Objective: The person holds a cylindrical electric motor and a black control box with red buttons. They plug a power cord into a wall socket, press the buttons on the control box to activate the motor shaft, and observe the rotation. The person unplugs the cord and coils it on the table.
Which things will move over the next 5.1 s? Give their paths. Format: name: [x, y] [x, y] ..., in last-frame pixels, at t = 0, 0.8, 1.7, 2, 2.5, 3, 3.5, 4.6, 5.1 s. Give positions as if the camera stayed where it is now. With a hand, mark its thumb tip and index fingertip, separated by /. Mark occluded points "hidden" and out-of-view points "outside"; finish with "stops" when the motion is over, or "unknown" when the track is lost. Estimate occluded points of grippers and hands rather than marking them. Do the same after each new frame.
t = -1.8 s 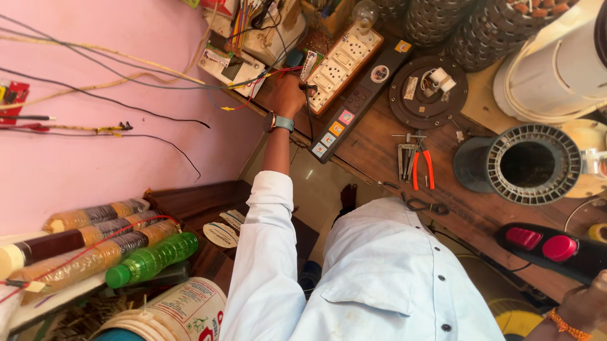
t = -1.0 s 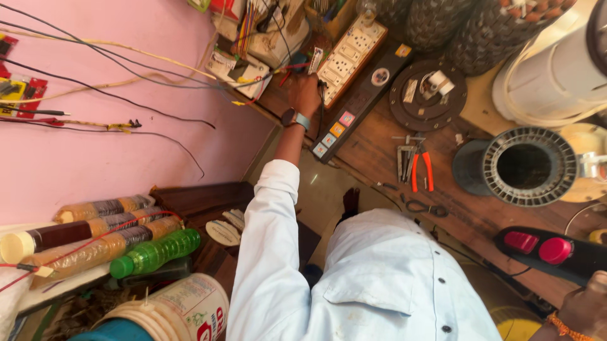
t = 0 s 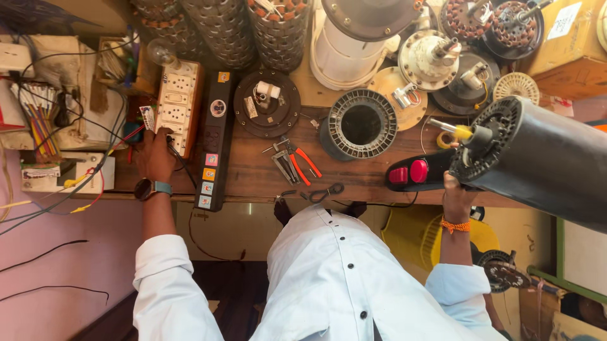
black fan motor with red-button control base: [531, 156] [545, 177] [547, 165] [525, 173] [580, 179] [578, 169] [580, 179] [594, 150] [582, 141]
left hand: [165, 146]/[169, 128] [208, 167]/[201, 154] [400, 209]/[403, 175] [415, 197]/[430, 166] [411, 182]/[434, 155] [400, 174]/[422, 148] [397, 167]/[410, 144] [388, 167]/[398, 145] [389, 166]/[396, 145]
right hand: [447, 170]/[465, 151] [457, 177]/[469, 158] [507, 171]/[538, 139] [545, 178]/[564, 137] [509, 182]/[562, 144] [514, 174]/[561, 137] [498, 172]/[530, 134] [486, 164]/[498, 131] [477, 158]/[489, 138]

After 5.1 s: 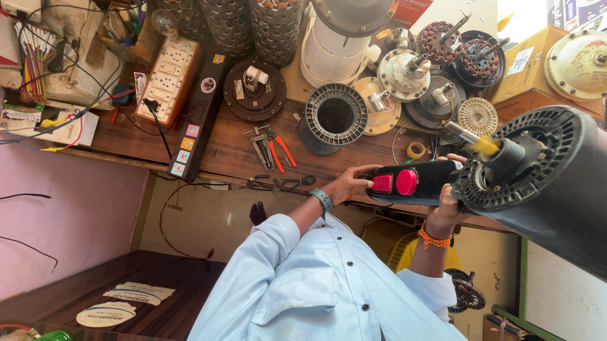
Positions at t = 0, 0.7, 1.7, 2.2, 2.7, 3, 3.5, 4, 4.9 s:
black fan motor with red-button control base: [536, 175] [525, 190] [516, 180] [507, 179] [512, 177] [506, 172] [506, 170] [508, 163] [501, 150]
left hand: [372, 186]/[381, 168] [373, 184]/[384, 166] [375, 182]/[384, 166] [376, 186]/[385, 167] [374, 182]/[384, 164] [373, 179]/[383, 161] [371, 178]/[380, 160] [369, 176]/[378, 156] [366, 174]/[376, 154]
right hand: [448, 181]/[460, 165] [455, 188]/[479, 163] [452, 186]/[479, 164] [450, 185]/[470, 184] [435, 185]/[456, 174] [432, 178]/[444, 172] [428, 176]/[444, 166] [424, 178]/[438, 171] [415, 176]/[428, 170]

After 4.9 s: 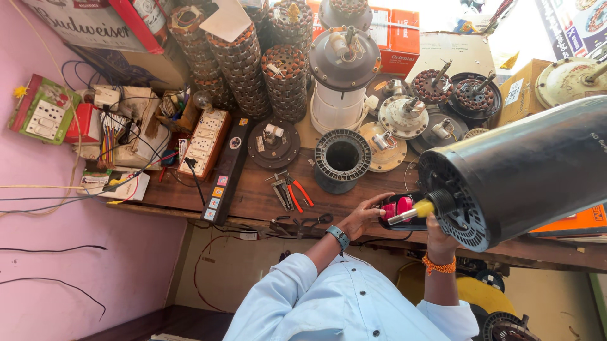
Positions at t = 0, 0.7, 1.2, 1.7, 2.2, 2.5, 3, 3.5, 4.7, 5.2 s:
black fan motor with red-button control base: [512, 180] [510, 173] [510, 176] [510, 173] [516, 176] [516, 178] [506, 173] [504, 175] [510, 213] [509, 195]
left hand: [385, 213]/[393, 194] [386, 213]/[392, 195] [386, 215]/[394, 196] [387, 213]/[394, 195] [389, 211]/[391, 194] [390, 213]/[391, 195] [388, 215]/[392, 196] [389, 215]/[394, 194] [392, 220]/[384, 189] [392, 216]/[383, 186]
right hand: [433, 212]/[444, 205] [440, 212]/[441, 205] [434, 216]/[449, 206] [434, 218]/[445, 207] [441, 216]/[454, 205] [438, 214]/[455, 204] [436, 207]/[451, 200] [437, 206]/[451, 199] [445, 214]/[454, 208] [440, 215]/[450, 206]

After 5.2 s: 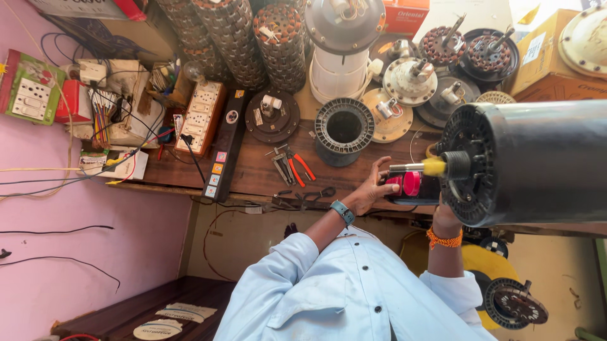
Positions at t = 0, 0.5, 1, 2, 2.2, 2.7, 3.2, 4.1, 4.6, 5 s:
black fan motor with red-button control base: [522, 163] [516, 161] [512, 167] [470, 169] [457, 177] [443, 167] [446, 175] stops
left hand: [397, 188]/[387, 158] [393, 188]/[383, 160] [392, 188]/[393, 169] [382, 186]/[385, 171] [382, 184]/[384, 168] [383, 179]/[381, 172] [382, 180]/[380, 176] [383, 180]/[380, 178] stops
right hand: [447, 186]/[458, 176] [449, 185]/[457, 171] [435, 185]/[453, 169] [406, 175]/[419, 166] [406, 177]/[419, 163] [397, 169]/[405, 161] stops

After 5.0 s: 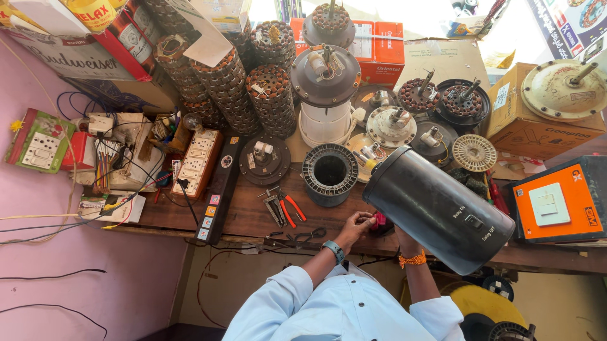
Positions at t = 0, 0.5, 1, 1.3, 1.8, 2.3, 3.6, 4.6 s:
black fan motor with red-button control base: [434, 208] [430, 214] [429, 219] [429, 221] [435, 216] [439, 213] [440, 208] [435, 197]
left hand: [376, 218]/[373, 217] [373, 220]/[370, 220] [370, 224]/[363, 219] [367, 226]/[361, 216] [360, 222]/[356, 218] [357, 222]/[356, 219] [353, 218]/[361, 227] [353, 218]/[362, 229]
right hand: [390, 210]/[394, 202] [386, 215]/[390, 207] [382, 221]/[387, 212] [382, 222]/[389, 214] [393, 220]/[398, 213] [390, 220]/[397, 216] [387, 230]/[407, 218] [386, 228]/[402, 221]

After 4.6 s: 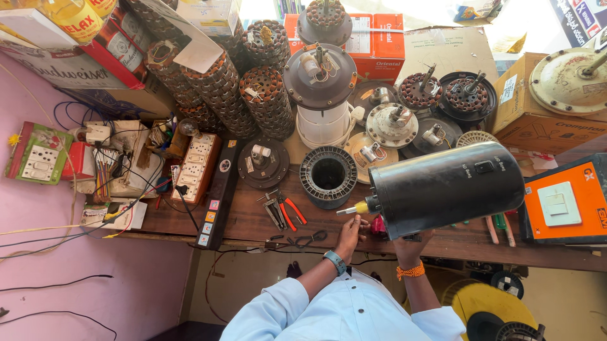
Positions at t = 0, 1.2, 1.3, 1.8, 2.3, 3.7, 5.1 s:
right hand: [392, 225]/[408, 217] [393, 222]/[409, 217] [393, 221]/[410, 216] [394, 215]/[416, 204] [392, 216]/[415, 206] [391, 216]/[410, 210] [400, 217]/[405, 219]

